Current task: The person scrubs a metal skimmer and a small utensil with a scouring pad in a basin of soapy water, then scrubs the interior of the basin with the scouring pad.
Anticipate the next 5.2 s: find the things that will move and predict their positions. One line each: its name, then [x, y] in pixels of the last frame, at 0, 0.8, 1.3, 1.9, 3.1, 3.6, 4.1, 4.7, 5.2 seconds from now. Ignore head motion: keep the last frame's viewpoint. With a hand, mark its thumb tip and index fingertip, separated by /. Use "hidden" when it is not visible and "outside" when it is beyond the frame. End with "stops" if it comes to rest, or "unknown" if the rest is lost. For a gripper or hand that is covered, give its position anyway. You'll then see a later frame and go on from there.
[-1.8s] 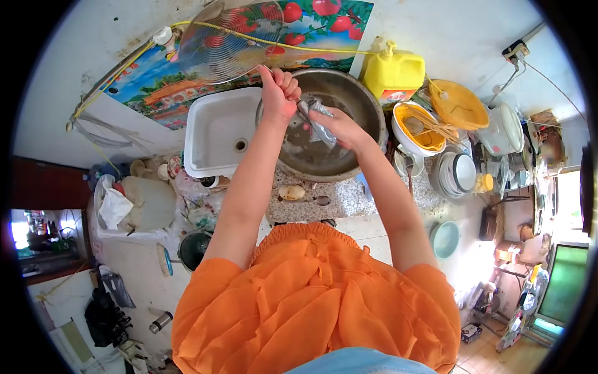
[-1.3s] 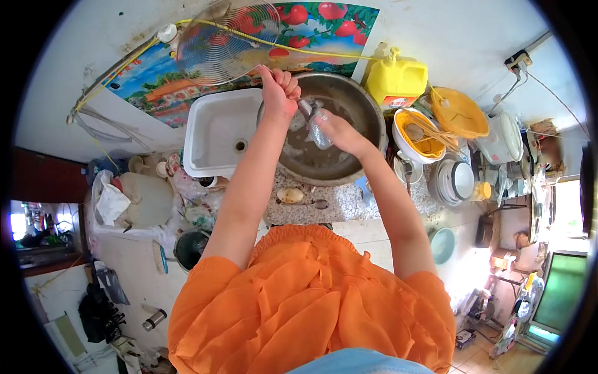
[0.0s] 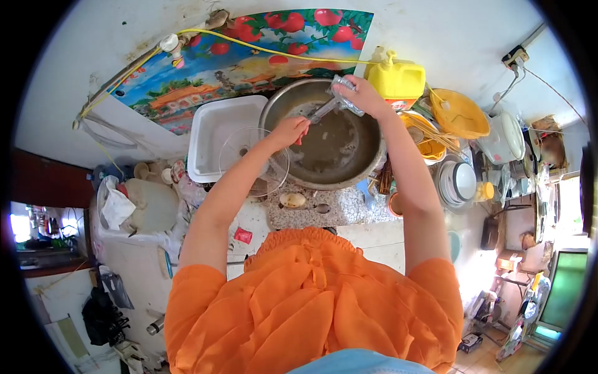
wire skimmer with metal handle: [262, 155] [297, 166] [301, 175] [299, 181] [295, 183] [294, 182] [297, 187] [288, 174] [291, 174]
silver-gray scouring cloth: [346, 96] [330, 81] [319, 83] [314, 87] [317, 89] [307, 111] [317, 94] [317, 111] [345, 78]
left hand: [309, 122]/[305, 134] [326, 114]/[326, 129] [322, 125]/[325, 138] [321, 127]/[323, 142] [323, 133]/[324, 148] [322, 128]/[322, 145] [322, 131]/[324, 150] [323, 125]/[322, 136] [328, 129]/[324, 143]
right hand: [338, 87]/[338, 83] [339, 60]/[340, 66] [333, 64]/[330, 69] [329, 67]/[324, 75] [328, 71]/[327, 74] [318, 90]/[323, 89] [327, 73]/[320, 79] [328, 97]/[333, 91] [361, 67]/[359, 68]

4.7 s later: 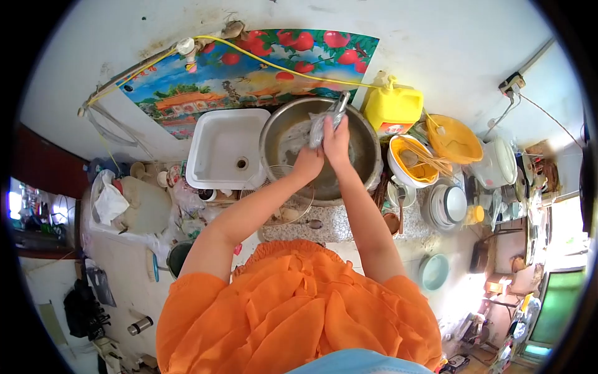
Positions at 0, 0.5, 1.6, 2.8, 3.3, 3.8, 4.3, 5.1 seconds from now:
wire skimmer with metal handle: [285, 187] [288, 187] [242, 151] [236, 144] [249, 148] [250, 136] [313, 170] [253, 190]
silver-gray scouring cloth: [319, 129] [347, 100] [328, 140] [340, 130] [334, 112] [354, 109] [335, 107] [327, 152]
left hand: [323, 143]/[321, 153] [327, 147]/[322, 160] [317, 145]/[307, 152] [302, 120]/[296, 127] [321, 138]/[322, 127] [314, 123]/[307, 115] [335, 125]/[333, 133] [284, 151]/[279, 161]
right hand: [330, 116]/[335, 111] [363, 90]/[361, 91] [335, 128]/[341, 132] [353, 122]/[339, 124] [350, 108]/[347, 107] [368, 101]/[373, 100] [348, 95]/[351, 95] [325, 151]/[333, 143]

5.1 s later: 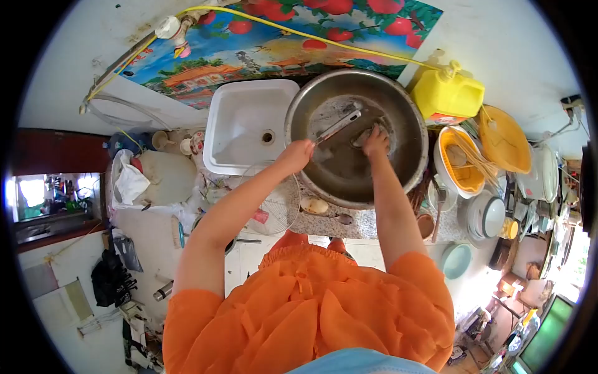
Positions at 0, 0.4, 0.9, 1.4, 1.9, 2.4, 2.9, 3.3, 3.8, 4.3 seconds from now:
wire skimmer with metal handle: [276, 192] [283, 151] [312, 151] [299, 89] [307, 88] [358, 100] [362, 112] [363, 87] [368, 107] [365, 121]
silver-gray scouring cloth: [365, 137] [355, 120] [399, 98] [391, 128] [379, 140] [351, 135] [359, 119] [369, 130] [370, 132] [380, 125]
left hand: [313, 144]/[308, 156] [319, 116]/[317, 117] [351, 119]/[346, 117] [337, 96]/[341, 83] [345, 142]/[348, 143] [345, 166]/[343, 167] [344, 168]/[344, 179] [339, 152]/[340, 164] [341, 179]/[335, 186] [340, 180]/[333, 183]
right hand: [363, 135]/[373, 127] [360, 116]/[362, 113] [406, 82]/[408, 83] [383, 119]/[378, 117] [394, 124]/[384, 123] [361, 130]/[353, 129] [366, 118]/[359, 113] [366, 131]/[361, 120] [367, 136]/[365, 130] [375, 129]/[370, 125]

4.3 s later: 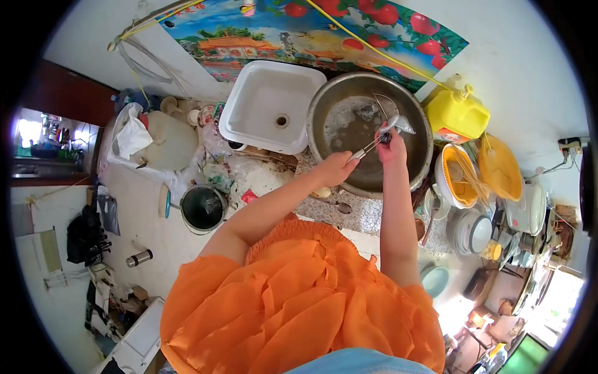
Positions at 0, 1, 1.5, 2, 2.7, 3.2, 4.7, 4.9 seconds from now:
wire skimmer with metal handle: [386, 117] [271, 114] stops
silver-gray scouring cloth: [397, 124] [385, 122] [370, 126] [371, 102] [334, 114] [329, 114] [340, 100] [326, 113]
dark steel wool scourer: [367, 111] [367, 111] [366, 130] [367, 101] [332, 108] [326, 115] hidden hidden
left hand: [357, 160]/[349, 163] [238, 117]/[241, 113] [312, 108]/[307, 99] [318, 112]/[315, 110] [316, 113]/[314, 108] [317, 111]/[315, 108] stops
right hand: [392, 127]/[388, 123] [391, 125]/[397, 117] [368, 135]/[369, 125] [364, 102]/[370, 97] [341, 105]/[343, 104] [324, 123]/[328, 112] [334, 101]/[341, 100] [326, 111]/[333, 108]

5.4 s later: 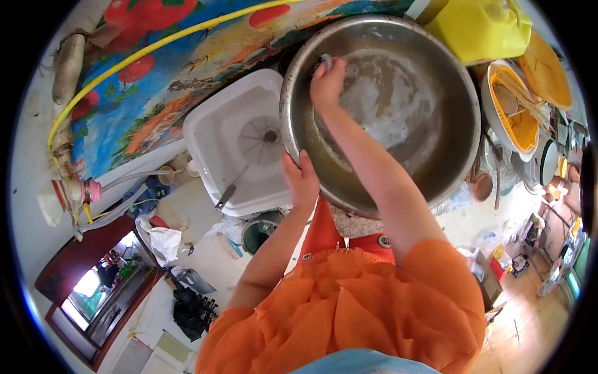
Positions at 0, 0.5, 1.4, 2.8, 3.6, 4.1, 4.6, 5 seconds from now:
silver-gray scouring cloth: [324, 63] [314, 107] [400, 158] [443, 190] [444, 204] [424, 203] [428, 171] [479, 110]
dark steel wool scourer: hidden [308, 107] [387, 160] [412, 198] [407, 240] [413, 199] [424, 169] [466, 84]
left hand: [304, 150]/[298, 148] [310, 164]/[301, 162] [380, 159]/[379, 147] [411, 193]/[404, 184] [411, 239]/[425, 217] [422, 193]/[413, 178] [412, 159]/[418, 144] [476, 79]/[463, 61]
right hand: [324, 67]/[333, 59] [310, 113]/[319, 97] [415, 158]/[394, 148] [471, 187]/[472, 187] [456, 184]/[418, 174] [443, 177]/[428, 163] [435, 166]/[432, 148] [536, 62]/[537, 52]

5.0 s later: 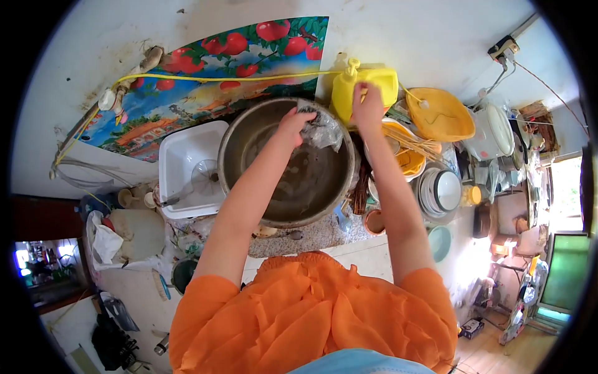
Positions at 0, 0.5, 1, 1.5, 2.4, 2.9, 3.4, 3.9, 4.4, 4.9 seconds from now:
silver-gray scouring cloth: [324, 133] [353, 105] [351, 110] [350, 112] [274, 177] [243, 184] [239, 144] [234, 166] [245, 132] [236, 145]
dark steel wool scourer: [312, 118] [343, 88] [342, 93] [343, 94] hidden hidden hidden hidden hidden hidden
left hand: [315, 113]/[312, 107] [337, 78]/[346, 77] [332, 85]/[342, 84] [335, 84]/[341, 82] [267, 176]/[270, 169] [229, 177]/[220, 173] [227, 176]/[221, 171] [228, 176]/[221, 171] [229, 178]/[222, 171] [231, 185]/[223, 179]
right hand: [355, 88]/[361, 83] [339, 54]/[339, 66] [340, 54]/[343, 70] [339, 56]/[343, 62] [279, 162]/[267, 165] [240, 188]/[244, 179] [236, 150]/[242, 142] [236, 164]/[238, 154] [244, 138]/[250, 129] [234, 151]/[238, 143]

